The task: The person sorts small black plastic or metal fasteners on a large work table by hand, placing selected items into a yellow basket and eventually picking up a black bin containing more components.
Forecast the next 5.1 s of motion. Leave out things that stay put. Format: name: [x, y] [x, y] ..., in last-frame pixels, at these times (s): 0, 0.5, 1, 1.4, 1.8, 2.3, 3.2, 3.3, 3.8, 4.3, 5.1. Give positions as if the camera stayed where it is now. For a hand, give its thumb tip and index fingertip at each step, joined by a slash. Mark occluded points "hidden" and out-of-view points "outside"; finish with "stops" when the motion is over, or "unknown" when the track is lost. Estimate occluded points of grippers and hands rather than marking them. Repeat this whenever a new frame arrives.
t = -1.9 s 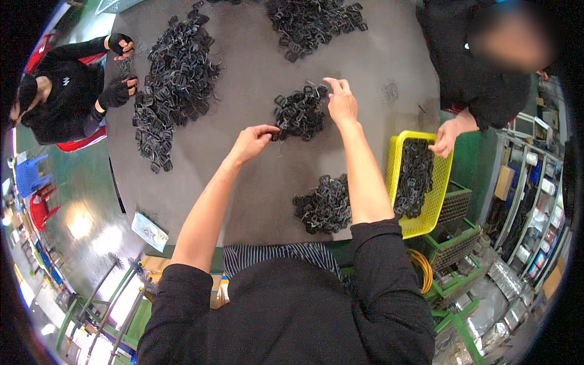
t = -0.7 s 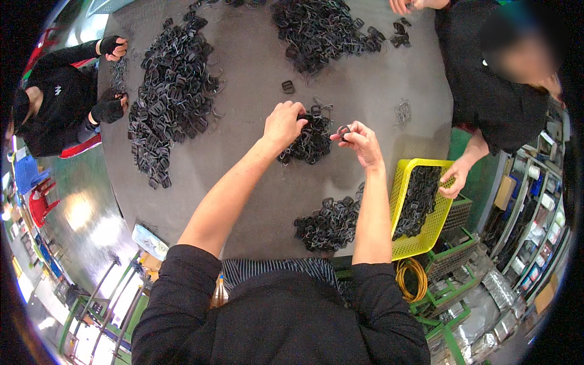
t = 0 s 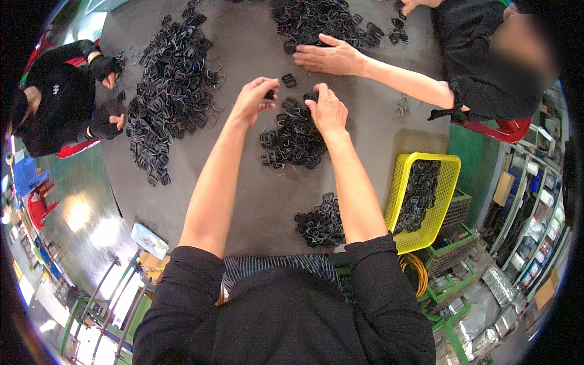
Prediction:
heap of black buckles and metal hooks: [294, 137] [294, 137] [294, 137] [294, 137] [294, 137] [294, 137] [298, 140] [294, 136] [282, 144] [280, 150] [280, 150]
handful of black plastic buckles: [312, 97] [319, 112] [330, 131] [325, 113] [328, 124] [313, 105] [429, 208] hidden hidden hidden hidden
handful of black plastic buckles: [270, 94] [254, 105] [259, 118] [250, 130] [262, 126] [268, 117] hidden hidden hidden hidden hidden
left hand: [275, 80]/[278, 84] [263, 107]/[254, 105] [273, 116]/[269, 118] [263, 130]/[258, 131] [271, 111]/[272, 112] [272, 117]/[274, 115] [312, 163]/[323, 132] [301, 157]/[309, 139] [274, 143]/[270, 131] [269, 144]/[268, 138] [279, 140]/[272, 127]
right hand: [309, 100]/[318, 93] [306, 120]/[319, 115] [316, 131]/[319, 132] [313, 115]/[315, 110] [317, 128]/[320, 122] [305, 111]/[307, 108] [430, 200]/[441, 200] [412, 189]/[428, 184] [309, 139]/[310, 135] [303, 114]/[308, 109] [299, 116]/[302, 111]

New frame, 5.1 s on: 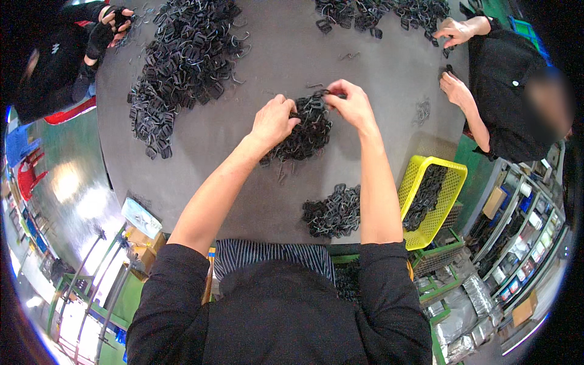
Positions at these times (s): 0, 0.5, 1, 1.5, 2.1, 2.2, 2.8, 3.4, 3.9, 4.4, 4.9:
handful of black plastic buckles: [332, 95] [355, 120] [334, 104] [316, 105] hidden hidden hidden hidden hidden hidden hidden
handful of black plastic buckles: hidden [265, 108] [278, 98] [270, 114] [282, 100] [287, 97] [282, 91] hidden hidden hidden hidden
left hand: [298, 122]/[290, 108] [277, 92]/[280, 95] [293, 102]/[281, 90] [293, 119]/[280, 124] [290, 97]/[293, 91] [292, 91]/[298, 84] [302, 90]/[292, 92] [372, 125]/[367, 124] [339, 142]/[347, 115] [293, 97]/[297, 88] [307, 105]/[309, 89]
right hand: [323, 100]/[326, 95] [355, 113]/[356, 111] [321, 104]/[332, 102] [309, 109]/[324, 98] [347, 123]/[350, 120] [349, 119]/[354, 111] [360, 153]/[361, 154] [415, 196]/[415, 196] [357, 163]/[375, 145] [319, 118]/[321, 106] [358, 115]/[358, 112]

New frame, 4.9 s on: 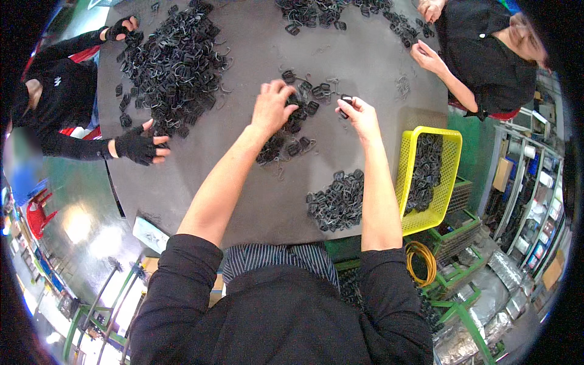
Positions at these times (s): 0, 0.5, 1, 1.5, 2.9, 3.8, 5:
heap of black buckles and metal hooks: [290, 119] [287, 126] [287, 126] [287, 126] [289, 125] [287, 140] [287, 140]
handful of black plastic buckles: [346, 105] [328, 91] [338, 114] [346, 105] hidden [340, 119] [325, 104]
handful of black plastic buckles: hidden [273, 84] [294, 85] hidden hidden [245, 122] [266, 103]
left hand: [293, 104]/[293, 89] [283, 88]/[288, 81] [296, 82]/[295, 81] [311, 93]/[306, 88] [282, 111]/[284, 100] [251, 123]/[253, 121] [282, 105]/[274, 102]
right hand: [341, 104]/[341, 101] [322, 96]/[330, 89] [325, 114]/[329, 111] [338, 93]/[337, 89] [292, 122]/[293, 99] [339, 108]/[337, 108] [314, 108]/[323, 104]

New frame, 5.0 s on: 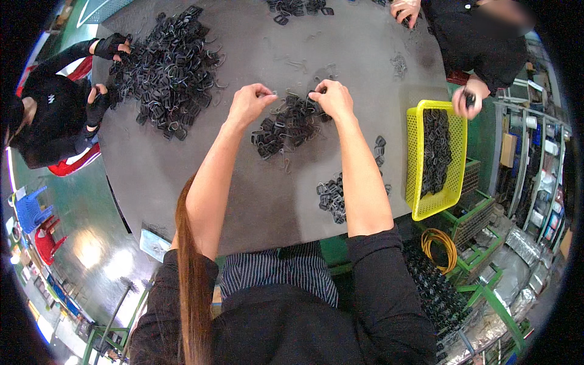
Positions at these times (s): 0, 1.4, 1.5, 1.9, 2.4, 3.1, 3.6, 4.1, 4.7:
heap of black buckles and metal hooks: [287, 124] [287, 124] [287, 124] [287, 124] [287, 124] [287, 124] [281, 131] [276, 129] [285, 123]
handful of black plastic buckles: [322, 90] [334, 104] [322, 103] [347, 111] [353, 121] [450, 161] hidden hidden hidden
handful of black plastic buckles: [262, 95] [294, 104] [284, 96] [258, 109] [279, 117] [439, 143] hidden hidden hidden
handful of black plastic buckles: hidden hidden hidden hidden hidden hidden hidden [308, 121] [325, 115]
left hand: [278, 95]/[270, 94] [299, 107]/[293, 96] [296, 100]/[290, 94] [269, 92]/[273, 95] [297, 123]/[289, 121] [445, 154]/[437, 129] [274, 150]/[267, 129] [259, 134]/[256, 126] [250, 118]/[244, 112]
right hand: [312, 96]/[320, 91] [321, 103]/[328, 101] [311, 106]/[322, 102] [328, 113]/[335, 114] [344, 115]/[344, 112] [448, 161]/[457, 153] [290, 153]/[290, 118] [302, 122]/[299, 116] [318, 116]/[316, 115]

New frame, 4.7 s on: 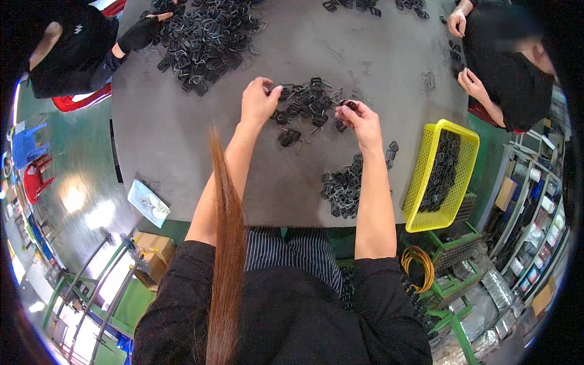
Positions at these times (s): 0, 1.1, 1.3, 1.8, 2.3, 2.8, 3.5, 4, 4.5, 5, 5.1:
heap of black buckles and metal hooks: [305, 105] [305, 105] [305, 105] [305, 105] [305, 105] [305, 105] [324, 102] [276, 114] stops
handful of black plastic buckles: [350, 108] [360, 126] [345, 129] [299, 136] [289, 139] [380, 176] hidden hidden hidden hidden hidden
handful of black plastic buckles: hidden hidden hidden hidden hidden hidden hidden hidden [278, 92] [338, 113] [320, 115]
left hand: [277, 91]/[272, 84] [287, 117]/[277, 112] [275, 109]/[269, 112] [269, 116]/[255, 109] [263, 126]/[257, 129] [286, 128]/[283, 131] [321, 110]/[327, 94] [258, 107]/[260, 103] [240, 105]/[242, 103] [265, 99]/[257, 98] [266, 97]/[257, 96]
right hand: [344, 107]/[342, 106] [347, 122]/[352, 121] [335, 133]/[341, 130] [292, 140]/[304, 135] [285, 145]/[296, 141] [379, 161]/[377, 162] [377, 154]/[384, 139] [308, 113]/[310, 108] [277, 94]/[286, 91] [319, 113]/[329, 104] [316, 118]/[328, 108]

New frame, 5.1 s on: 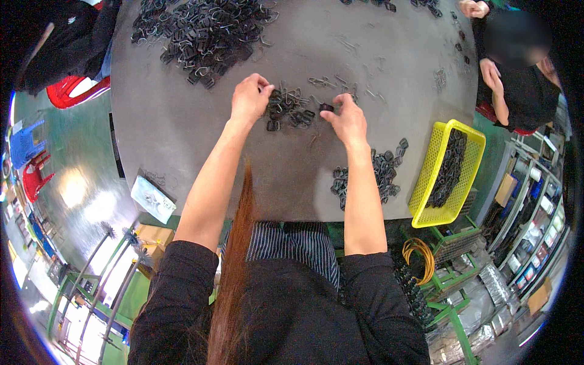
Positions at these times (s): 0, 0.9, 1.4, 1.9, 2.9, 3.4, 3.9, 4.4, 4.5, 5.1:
handful of black plastic buckles: [330, 109] [334, 129] [319, 118] [325, 121] [321, 123] [309, 121] hidden hidden hidden hidden
handful of black plastic buckles: [263, 89] [251, 111] [254, 99] [264, 98] [272, 81] [259, 105] [238, 126] [249, 129] [242, 146] hidden
black plastic buckle: [273, 125] [273, 125] [273, 125] [273, 125] [273, 125] [273, 125] [273, 125] [273, 125] [273, 125] [365, 141]
left hand: [275, 89]/[265, 87] [257, 108]/[250, 108] [258, 77]/[264, 83] [267, 88]/[270, 80] [285, 78]/[285, 74] [262, 98]/[261, 99] [251, 117]/[248, 119] [261, 127]/[253, 130] [246, 137]/[247, 138] [347, 128]/[347, 125]
right hand: [327, 112]/[338, 102] [323, 125]/[325, 124] [306, 119]/[313, 117] [308, 118]/[313, 120] [312, 108]/[318, 106] [296, 115]/[298, 117] [351, 120]/[355, 121] [432, 155]/[443, 149] [380, 150]/[381, 141] [366, 148]/[369, 142]

